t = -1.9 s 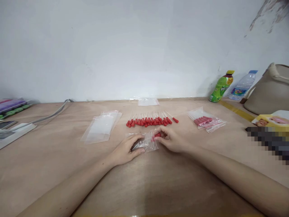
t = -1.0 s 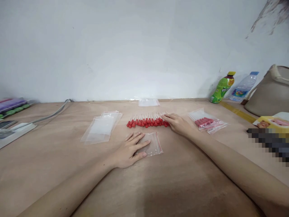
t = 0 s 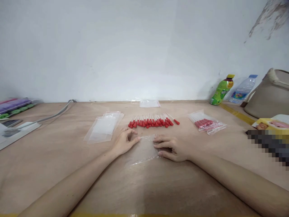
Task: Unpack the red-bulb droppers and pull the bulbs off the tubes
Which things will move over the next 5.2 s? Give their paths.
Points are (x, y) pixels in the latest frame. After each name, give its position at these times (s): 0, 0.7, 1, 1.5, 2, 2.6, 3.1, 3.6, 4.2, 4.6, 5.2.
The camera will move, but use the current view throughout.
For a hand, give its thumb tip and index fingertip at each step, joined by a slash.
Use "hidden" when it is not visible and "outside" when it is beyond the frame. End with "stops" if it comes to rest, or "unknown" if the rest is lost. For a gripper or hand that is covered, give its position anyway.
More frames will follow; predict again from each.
clear zip bag: (143, 149) (109, 124) (105, 127) stops
clear zip bag: (210, 125) (208, 123) (208, 116) (153, 146) (148, 147) (147, 146) (144, 146) (143, 148) (144, 147) stops
left hand: (140, 138)/(137, 135) (103, 123)/(107, 120) (102, 128)/(104, 126) (127, 128)/(130, 125) (132, 134)/(132, 136) (145, 152)/(152, 141) (143, 152)/(149, 139) (154, 143)/(159, 143) (155, 146)/(153, 148) (150, 139)/(152, 139) (144, 155)/(147, 135)
right hand: (160, 155)/(154, 149) (200, 118)/(207, 119) (206, 108)/(206, 112) (150, 138)/(150, 137) (152, 142)/(152, 134) (161, 146)/(159, 140) (157, 140)/(158, 144) (158, 145)/(156, 146) (163, 143)/(160, 149) (161, 145)/(158, 147) (154, 144)/(152, 145)

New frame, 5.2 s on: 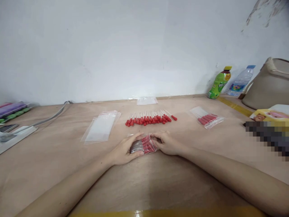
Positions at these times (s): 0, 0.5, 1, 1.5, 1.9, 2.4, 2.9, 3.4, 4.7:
red-bulb droppers: (146, 140) (148, 141) (159, 133) (177, 110) (170, 112) (173, 115) (172, 117) stops
right hand: (152, 141)/(150, 142) (150, 144)/(148, 142) (164, 131)/(162, 131) (185, 110)/(181, 107) (174, 114)/(170, 112) (175, 113)/(174, 117) (174, 116)/(174, 115) (154, 142)/(153, 142) (156, 151)/(154, 146)

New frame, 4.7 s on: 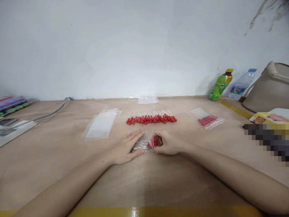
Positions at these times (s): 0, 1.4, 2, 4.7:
clear zip bag: hidden (145, 142) (145, 141) (94, 128)
red-bulb droppers: (150, 143) (180, 111) (176, 117) (177, 118)
right hand: (156, 150)/(154, 145) (181, 114)/(179, 111) (175, 121)/(173, 115) unknown

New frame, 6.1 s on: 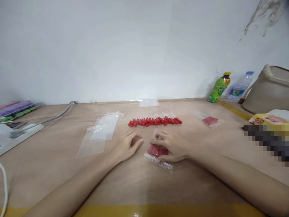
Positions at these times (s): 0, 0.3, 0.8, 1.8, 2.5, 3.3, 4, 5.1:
clear zip bag: (161, 151) (164, 152) (157, 144) (159, 142) (158, 143) (163, 151) stops
left hand: (142, 140)/(141, 139) (149, 147)/(144, 145) (149, 140)/(147, 142) (147, 140)/(147, 138) (149, 141)/(148, 138) (152, 148)/(150, 144) (150, 146)/(150, 144) (149, 149)/(150, 148)
right hand: (158, 161)/(153, 145) (159, 139)/(164, 139) (151, 150)/(148, 137) (152, 151)/(149, 134) (152, 151)/(148, 135) (149, 139)/(149, 143) (149, 140)/(148, 144) (148, 146)/(148, 148)

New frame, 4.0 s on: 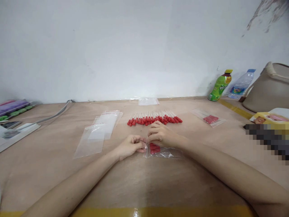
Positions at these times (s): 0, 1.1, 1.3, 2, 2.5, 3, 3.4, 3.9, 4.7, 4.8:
left hand: (149, 146)/(150, 144) (149, 149)/(149, 147) (147, 150)/(149, 147) (149, 146)/(149, 143) (149, 143)/(147, 146) (150, 142)/(147, 147) (151, 143)/(147, 147) (151, 143)/(148, 144) (146, 144)/(145, 136) (145, 144)/(144, 136)
right hand: (148, 139)/(147, 144) (147, 146)/(147, 148) (147, 147)/(147, 148) (149, 142)/(150, 145) stops

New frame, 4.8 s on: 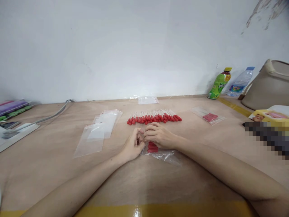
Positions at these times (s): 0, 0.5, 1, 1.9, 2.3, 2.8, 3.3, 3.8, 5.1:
clear zip bag: (161, 151) (157, 143) (156, 140) stops
red-bulb droppers: hidden hidden (153, 141) (152, 140) (151, 138) (143, 140) (140, 142) (107, 112) (125, 120)
left hand: (144, 142)/(143, 135) (140, 139)/(147, 135) (145, 138)/(150, 136) (150, 145)/(153, 135) (146, 142)/(150, 136) (142, 144)/(146, 138) (142, 143)/(146, 139) (109, 117)/(110, 113) (128, 126)/(127, 119)
right hand: (149, 139)/(146, 143) (154, 138)/(150, 137) (161, 143)/(161, 135) stops

